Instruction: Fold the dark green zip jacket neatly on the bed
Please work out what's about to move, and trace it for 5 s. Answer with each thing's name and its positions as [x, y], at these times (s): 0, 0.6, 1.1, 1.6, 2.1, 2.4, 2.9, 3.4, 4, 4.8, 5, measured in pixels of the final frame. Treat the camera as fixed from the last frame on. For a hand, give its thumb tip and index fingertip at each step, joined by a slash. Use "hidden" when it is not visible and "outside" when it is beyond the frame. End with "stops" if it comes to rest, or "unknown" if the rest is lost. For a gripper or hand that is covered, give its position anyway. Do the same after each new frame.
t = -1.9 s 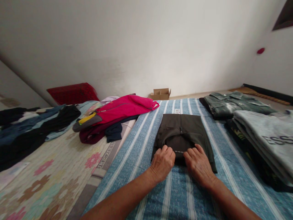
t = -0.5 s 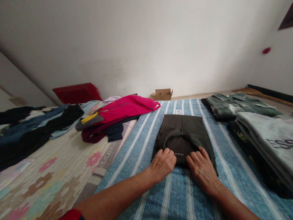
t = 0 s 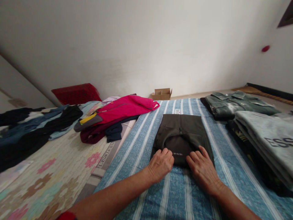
left hand: [172, 161]/[170, 164] [171, 160]/[171, 158] [169, 161]/[169, 161] [179, 164]/[179, 161] [184, 161]/[183, 164] [184, 160]/[183, 164] [183, 159]/[181, 162] [179, 160]/[178, 162] [174, 160]/[176, 159] [195, 153]/[195, 156] [205, 163]/[199, 159]
right hand: [190, 160]/[189, 165] [192, 159]/[190, 164] [191, 159]/[189, 164] [191, 160]/[189, 164] [191, 159]/[189, 165] [191, 160]/[190, 165] [191, 160]/[190, 165] [190, 159]/[190, 165] [189, 159]/[189, 163] [213, 151]/[205, 147] [207, 140]/[206, 143]

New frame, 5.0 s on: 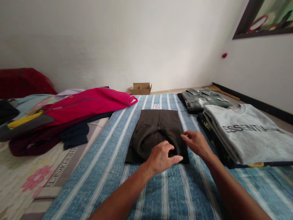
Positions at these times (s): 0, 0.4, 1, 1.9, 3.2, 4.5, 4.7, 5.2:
left hand: [180, 158]/[175, 154] [174, 159]/[172, 161] [174, 158]/[173, 162] [176, 165]/[173, 165] [159, 149]/[152, 140] [162, 156]/[159, 150] [136, 157]/[141, 153] [134, 155]/[137, 153]
right hand: [182, 135]/[181, 138] [176, 129]/[177, 135] [174, 133]/[174, 133] [169, 135]/[172, 138] [169, 135]/[169, 137] [157, 138]/[152, 138] [157, 138]/[153, 137] [151, 141]/[144, 137]

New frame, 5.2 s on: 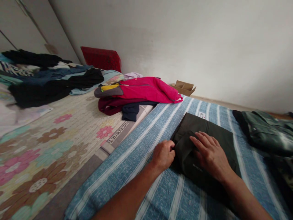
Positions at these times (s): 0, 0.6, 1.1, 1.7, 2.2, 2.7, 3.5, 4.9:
dark green zip jacket: [206, 148] [203, 147] [203, 148] [204, 147] [206, 146] [211, 144] [209, 148] [207, 144]
left hand: [172, 152]/[175, 151] [168, 151]/[171, 150] [172, 148]/[173, 148] [170, 149]/[170, 146] [169, 146]/[167, 144] [172, 142]/[170, 138] [197, 179]/[198, 175] [193, 147]/[195, 141]
right hand: [196, 149]/[189, 140] [195, 158]/[185, 151] [193, 158]/[183, 153] [189, 157]/[180, 156] [185, 156]/[179, 157] [184, 157]/[181, 155] [239, 178]/[231, 172] [225, 158]/[223, 154]

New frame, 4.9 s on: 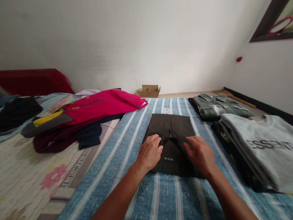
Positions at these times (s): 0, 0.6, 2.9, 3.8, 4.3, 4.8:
dark green zip jacket: [171, 139] [170, 138] [170, 142] [159, 137] [159, 137] [181, 155]
left hand: [160, 147]/[162, 141] [162, 152]/[165, 140] [168, 166]/[165, 164] [139, 138]/[139, 134] [151, 106]/[151, 106] unknown
right hand: [185, 144]/[183, 141] [181, 148]/[181, 144] [169, 119]/[172, 119] [177, 116]/[179, 116] [192, 162]/[192, 155] [190, 188]/[190, 176]

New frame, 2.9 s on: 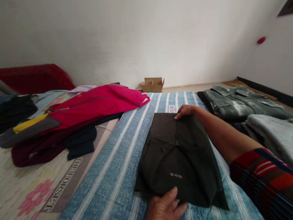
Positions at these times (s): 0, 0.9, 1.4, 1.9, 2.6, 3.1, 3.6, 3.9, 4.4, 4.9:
dark green zip jacket: [178, 150] [163, 146] [164, 153] [196, 181] [183, 167] [187, 168] [187, 169] [189, 171] [191, 175] [191, 172]
left hand: [176, 188]/[172, 182] [137, 151]/[138, 144] [152, 107]/[153, 106] unknown
right hand: [175, 119]/[178, 118] [187, 117]/[189, 116] [219, 203]/[213, 182] outside/[209, 210] [236, 207]/[225, 193] [238, 210]/[231, 192] [238, 216]/[231, 197] [250, 206]/[238, 192] [234, 175]/[230, 178] [211, 138]/[210, 142]

